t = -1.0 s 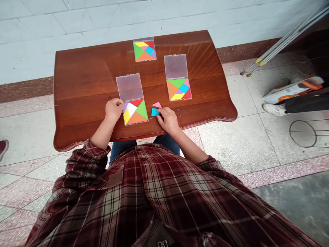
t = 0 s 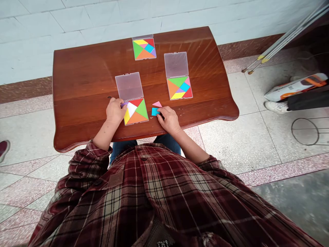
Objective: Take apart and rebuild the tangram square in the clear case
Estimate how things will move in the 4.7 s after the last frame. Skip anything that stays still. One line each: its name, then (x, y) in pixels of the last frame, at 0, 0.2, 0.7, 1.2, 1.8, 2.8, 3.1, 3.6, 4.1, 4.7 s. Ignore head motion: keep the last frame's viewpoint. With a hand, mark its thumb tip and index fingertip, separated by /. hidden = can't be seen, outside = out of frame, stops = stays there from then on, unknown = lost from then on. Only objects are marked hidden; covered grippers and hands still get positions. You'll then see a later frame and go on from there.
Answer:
small pink triangle piece: (157, 104) (157, 104) (157, 104) (157, 104) (157, 104) (157, 104) (157, 104) (159, 103) (149, 101) (132, 109)
left hand: (124, 107)/(124, 106) (124, 106)/(124, 106) (125, 109)/(129, 109) (126, 111)/(130, 109) (125, 113)/(130, 110) (127, 112)/(130, 110) (124, 111)/(129, 108) (120, 114)/(126, 111) (118, 117)/(123, 115) (119, 117)/(124, 116)
right hand: (158, 115)/(156, 112) (158, 115)/(156, 112) (159, 115)/(156, 112) (159, 115)/(156, 112) (159, 114)/(156, 112) (155, 116)/(155, 108) (158, 106)/(158, 100) (161, 105)/(159, 102) (152, 102)/(152, 104) (136, 108)/(136, 111)

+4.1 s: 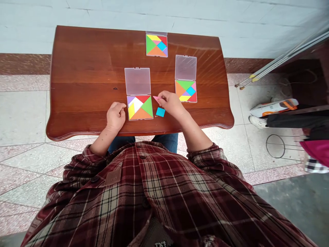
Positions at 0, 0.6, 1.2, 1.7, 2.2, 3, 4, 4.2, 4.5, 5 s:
small pink triangle piece: (157, 99) (138, 104) (137, 107) stops
left hand: (121, 111)/(126, 108) (122, 111)/(127, 110) (122, 111)/(127, 110) (130, 113)/(133, 108) (142, 119)/(138, 107) (137, 114)/(134, 105) (131, 111)/(136, 104) stops
right hand: (158, 100)/(158, 102) (140, 104)/(140, 106) (140, 106)/(140, 109) (154, 103)/(152, 106) (165, 114)/(162, 114) (161, 116)/(160, 110) (159, 115)/(160, 109) (159, 115)/(159, 109) (159, 115)/(159, 109) (157, 112)/(157, 108)

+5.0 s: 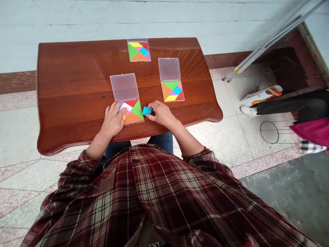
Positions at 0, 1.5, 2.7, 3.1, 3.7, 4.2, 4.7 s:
left hand: (123, 118)/(127, 110) (126, 118)/(124, 113) (124, 118)/(121, 113) (123, 113)/(121, 107) (120, 109)/(121, 106) (120, 108)/(119, 105) (118, 107)/(118, 106)

